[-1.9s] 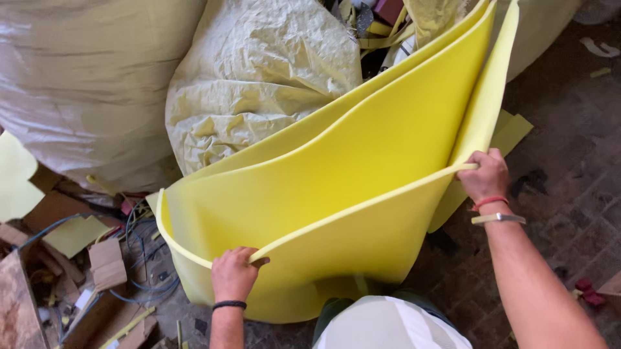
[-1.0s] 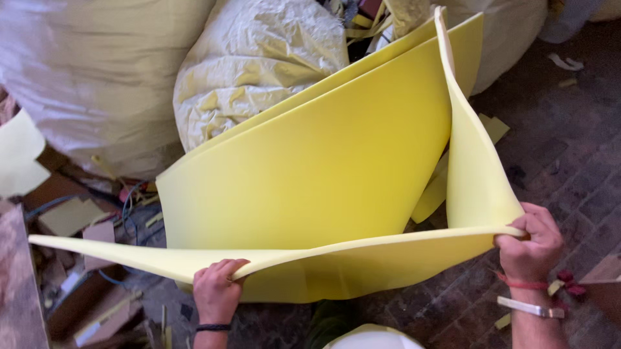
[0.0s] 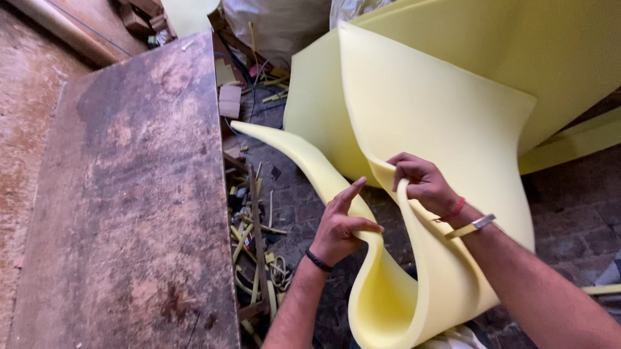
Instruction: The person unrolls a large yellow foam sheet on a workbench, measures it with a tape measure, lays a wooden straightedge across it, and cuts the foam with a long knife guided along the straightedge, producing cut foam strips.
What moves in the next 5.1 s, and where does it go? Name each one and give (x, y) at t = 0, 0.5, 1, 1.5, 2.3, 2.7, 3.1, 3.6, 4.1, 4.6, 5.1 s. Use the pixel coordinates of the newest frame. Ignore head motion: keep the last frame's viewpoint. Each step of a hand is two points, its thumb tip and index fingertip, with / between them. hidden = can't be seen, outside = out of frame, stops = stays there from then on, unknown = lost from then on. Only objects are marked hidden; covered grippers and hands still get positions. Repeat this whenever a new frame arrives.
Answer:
large yellow foam sheet: (437, 223) (367, 201) (428, 142) outside (130, 160) (111, 160) (124, 163) (134, 167) (137, 160) (156, 165) (167, 163)
left hand: (361, 240)/(377, 230) (351, 233)/(352, 229) (421, 61)/(418, 42) outside (171, 290)/(171, 289) (127, 270)/(129, 272) (165, 281)/(158, 292) (135, 269)/(132, 275) (104, 243)/(99, 249) (168, 258)/(153, 268) (187, 256)/(178, 258)
right hand: (406, 193)/(398, 189) (378, 231)/(367, 208) (452, 192)/(466, 171) (245, 79)/(207, 41) (221, 198)/(193, 202) (189, 144)/(187, 124) (204, 138)/(215, 107) (215, 134)/(244, 121) (222, 135)/(250, 127) (221, 135)/(255, 127) (247, 144)/(262, 140)

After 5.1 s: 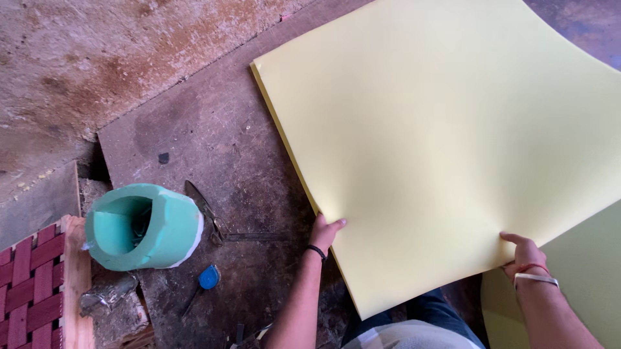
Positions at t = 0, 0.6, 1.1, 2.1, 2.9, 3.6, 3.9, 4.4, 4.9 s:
large yellow foam sheet: (437, 145) (433, 132) (436, 131) (434, 119) (394, 124) (369, 121) (363, 116) (338, 126) (338, 126)
blue tape measure: (209, 278) (209, 278) (209, 278) (209, 278) (209, 278) (209, 278) (209, 278) (225, 314) outside
left hand: (344, 220)/(337, 205) (313, 154)/(306, 149) (315, 177)/(308, 173) (291, 146)/(283, 151) (303, 223)/(298, 227) (308, 226)/(303, 231) (311, 224)/(302, 228) (229, 259)/(209, 249) (250, 343)/(251, 340)
right hand: (504, 231)/(515, 241) (513, 213)/(551, 232) (503, 220)/(541, 238) (522, 195)/(570, 190) (451, 196)/(460, 197) (403, 190)/(405, 172) (322, 222)/(319, 196) (313, 227)/(307, 199) (272, 239)/(263, 222)

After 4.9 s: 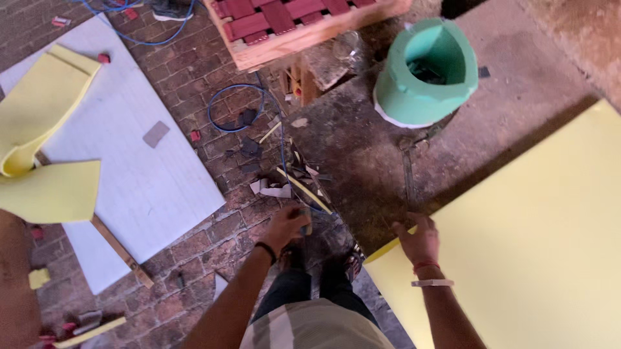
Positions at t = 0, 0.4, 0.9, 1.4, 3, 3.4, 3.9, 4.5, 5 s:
blue tape measure: (305, 221) (123, 243) outside outside hidden outside outside outside outside
left hand: (307, 216)/(305, 211) (151, 242)/(161, 228) (30, 255)/(30, 257) outside outside outside outside outside outside
right hand: (394, 223)/(410, 210) (136, 254)/(136, 229) (49, 255)/(59, 241) outside outside outside outside outside outside

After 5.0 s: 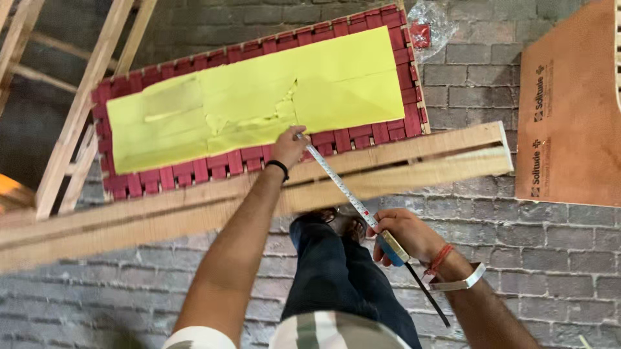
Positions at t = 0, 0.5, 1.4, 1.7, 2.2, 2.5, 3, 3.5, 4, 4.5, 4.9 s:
blue tape measure: (391, 248) (363, 199) (372, 210) (367, 211) (356, 246) (368, 339) (350, 305) (340, 314) (341, 307) (350, 270) outside
left hand: (309, 136)/(306, 125) (349, 167)/(353, 161) (361, 187)/(366, 186) (360, 187)/(365, 187) (354, 191)/(359, 190) (345, 192)/(356, 188) (347, 186)/(349, 185) (343, 180)/(338, 189) (343, 180)/(336, 188) (352, 156)/(357, 166) (433, 274)/(430, 277)
right hand: (380, 227)/(375, 237) (362, 173)/(364, 185) (374, 178)/(378, 190) (370, 182)/(373, 192) (368, 209)/(371, 219) (375, 283)/(370, 296) (369, 268)/(362, 278) (367, 270)/(360, 281) (369, 269)/(363, 280) (372, 250)/(368, 254) outside

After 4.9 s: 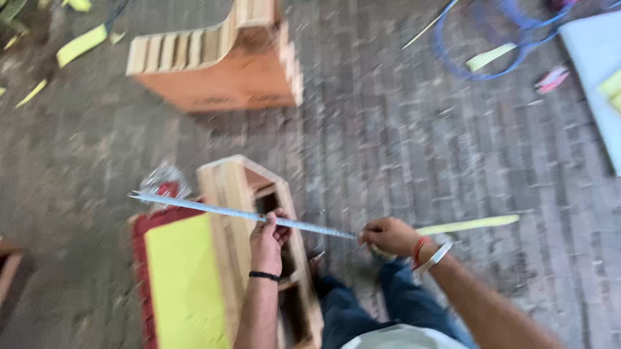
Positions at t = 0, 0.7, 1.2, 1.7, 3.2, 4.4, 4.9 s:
blue tape measure: (382, 250) outside outside outside outside outside outside
left hand: (271, 216)/(279, 214) (558, 98)/(564, 100) outside outside outside outside outside
right hand: (362, 237)/(361, 243) outside outside outside outside outside outside

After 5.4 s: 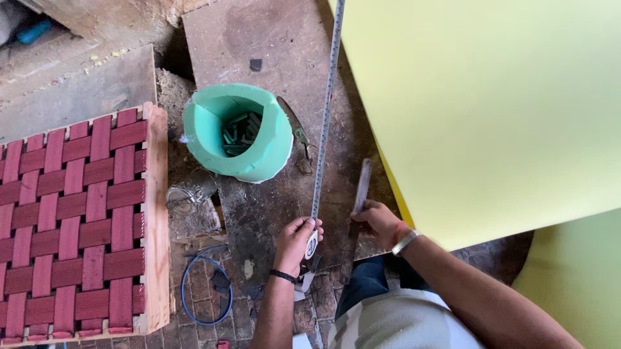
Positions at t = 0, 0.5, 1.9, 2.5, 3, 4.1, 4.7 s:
large yellow foam sheet: (495, 111) (495, 111) (495, 111) (495, 111) (495, 111) (495, 111) (461, 47)
blue tape measure: (310, 244) (359, 183) (352, 181) (348, 181) (350, 180) (328, 131) (336, 84)
steel ruler: (360, 202) (533, 153) (562, 135) outside outside (615, 67) (471, 86)
left hand: (311, 221)/(318, 222) (374, 174)/(374, 176) (366, 177)/(365, 174) (363, 181)/(360, 178) (364, 181)/(360, 178) (344, 128)/(343, 126) (348, 78)/(328, 83)
right hand: (354, 213)/(353, 211) (508, 161)/(514, 151) (573, 154)/(579, 145) outside outside (617, 82)/(610, 76) (478, 94)/(472, 94)

